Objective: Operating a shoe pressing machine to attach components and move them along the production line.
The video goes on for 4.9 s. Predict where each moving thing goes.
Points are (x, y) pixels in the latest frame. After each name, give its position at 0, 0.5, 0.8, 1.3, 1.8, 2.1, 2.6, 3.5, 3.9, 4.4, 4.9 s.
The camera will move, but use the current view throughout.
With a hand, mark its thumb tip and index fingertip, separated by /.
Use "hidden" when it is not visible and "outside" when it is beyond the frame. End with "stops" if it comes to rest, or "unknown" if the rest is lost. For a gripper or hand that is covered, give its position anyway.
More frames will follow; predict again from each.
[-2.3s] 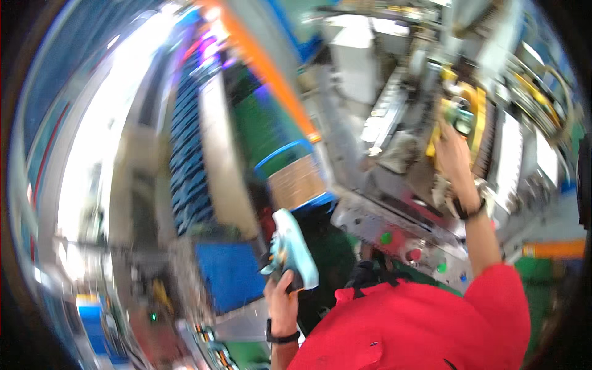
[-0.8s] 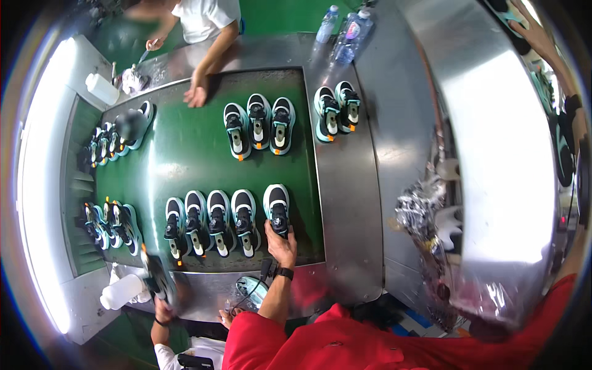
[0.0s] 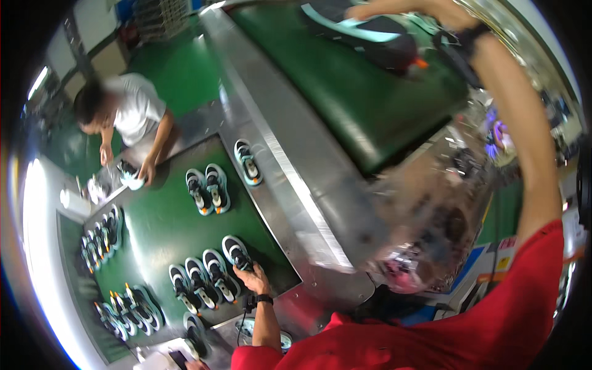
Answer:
black and turquoise sneaker: (361, 35) hidden (533, 286) outside outside outside (479, 356) (488, 359) (488, 359) (488, 359) hidden
black and turquoise sneaker: hidden hidden hidden outside (483, 355) (481, 364) (503, 333) (482, 338) (478, 343) (458, 344) (323, 320)
left hand: (255, 262)/(235, 262) (410, 288)/(401, 255) (494, 292)/(497, 269) (480, 368)/(477, 365) (471, 359)/(479, 347) (475, 360)/(473, 358) (485, 326)/(483, 318) (465, 329)/(461, 327) (462, 333)/(457, 333) (434, 346)/(431, 338) (318, 315)/(311, 309)
right hand: (363, 22)/(349, 3) (545, 169)/(571, 123) (516, 286)/(544, 267) outside outside outside (477, 353)/(477, 358) (492, 359)/(494, 360) unknown

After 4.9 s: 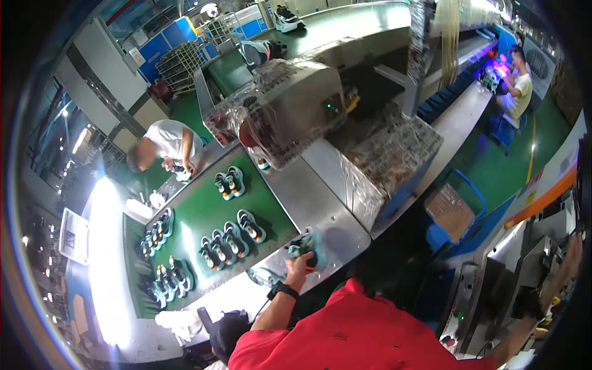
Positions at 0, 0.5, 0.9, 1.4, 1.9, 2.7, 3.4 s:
black and turquoise sneaker: (307, 250) (271, 204) (262, 214) (254, 223) stops
black and turquoise sneaker: hidden (276, 44) (268, 50) (441, 90) (522, 292) hidden (531, 323)
black and turquoise sneaker: hidden hidden hidden hidden hidden (525, 329) (532, 274)
left hand: (311, 253)/(307, 250) (284, 210)/(271, 213) (275, 220)/(261, 222) (352, 175)/(375, 174) (517, 292)/(519, 287) (515, 333)/(516, 326) (502, 256)/(500, 248)
right hand: (568, 241)/(574, 234) (299, 29)/(279, 23) (262, 47)/(250, 32) (447, 30)/(447, 27) (516, 320)/(524, 308) unknown

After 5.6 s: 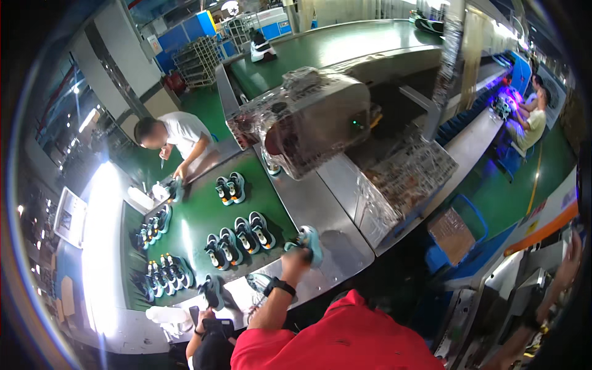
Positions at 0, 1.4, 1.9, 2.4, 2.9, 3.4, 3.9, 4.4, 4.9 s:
black and turquoise sneaker: (306, 246) (249, 224) stops
black and turquoise sneaker: hidden (270, 35) (477, 228) outside hidden (509, 351) (513, 346) stops
black and turquoise sneaker: hidden hidden (510, 348) (510, 348) (513, 347) (526, 318) (503, 289) (504, 302) (483, 323)
left hand: (307, 249)/(304, 247) (314, 205)/(327, 207) (460, 212)/(476, 236) (509, 352)/(509, 345) (504, 353)/(509, 340) (509, 310)/(509, 303) (486, 275)/(481, 271) (486, 284)/(483, 284) (467, 300)/(464, 295)
right hand: (568, 220)/(572, 209) (289, 36)/(275, 16) (502, 239)/(512, 214) unknown

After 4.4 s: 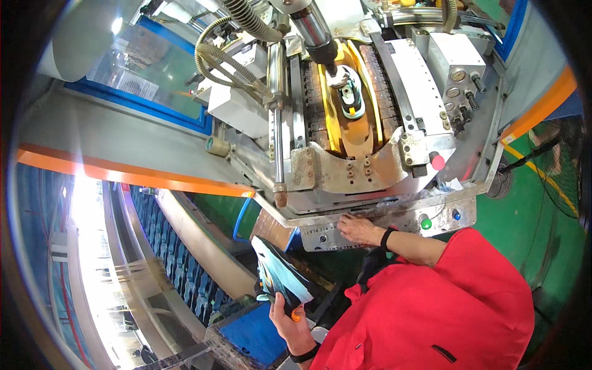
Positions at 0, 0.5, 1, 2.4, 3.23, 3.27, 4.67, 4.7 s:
black and turquoise sneaker: (280, 277) (306, 273) (317, 295) outside outside stops
black and turquoise sneaker: hidden hidden hidden outside outside outside (477, 130) (473, 124)
left hand: (276, 295)/(279, 289) (303, 292)/(303, 282) (315, 311)/(317, 302) outside outside/(307, 369) outside (362, 90)/(342, 88) (358, 91)/(340, 89)
right hand: (345, 233)/(344, 228) (336, 241)/(331, 226) (339, 237)/(334, 225) outside outside outside (484, 141)/(494, 113) (481, 134)/(490, 106)

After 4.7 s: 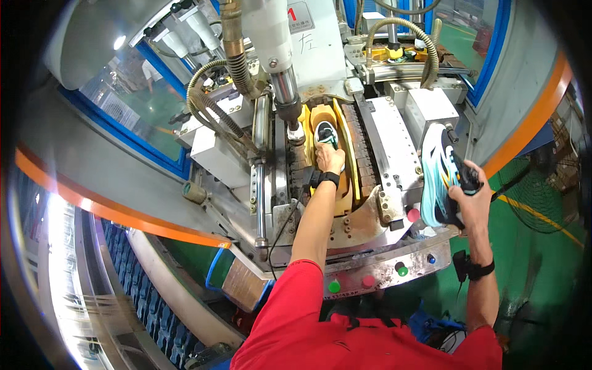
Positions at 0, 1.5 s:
black and turquoise sneaker: (326, 137) outside
black and turquoise sneaker: (446, 178) (333, 156)
left hand: (339, 150)/(322, 147) outside
right hand: (453, 187)/(462, 160) (316, 265)/(312, 263)

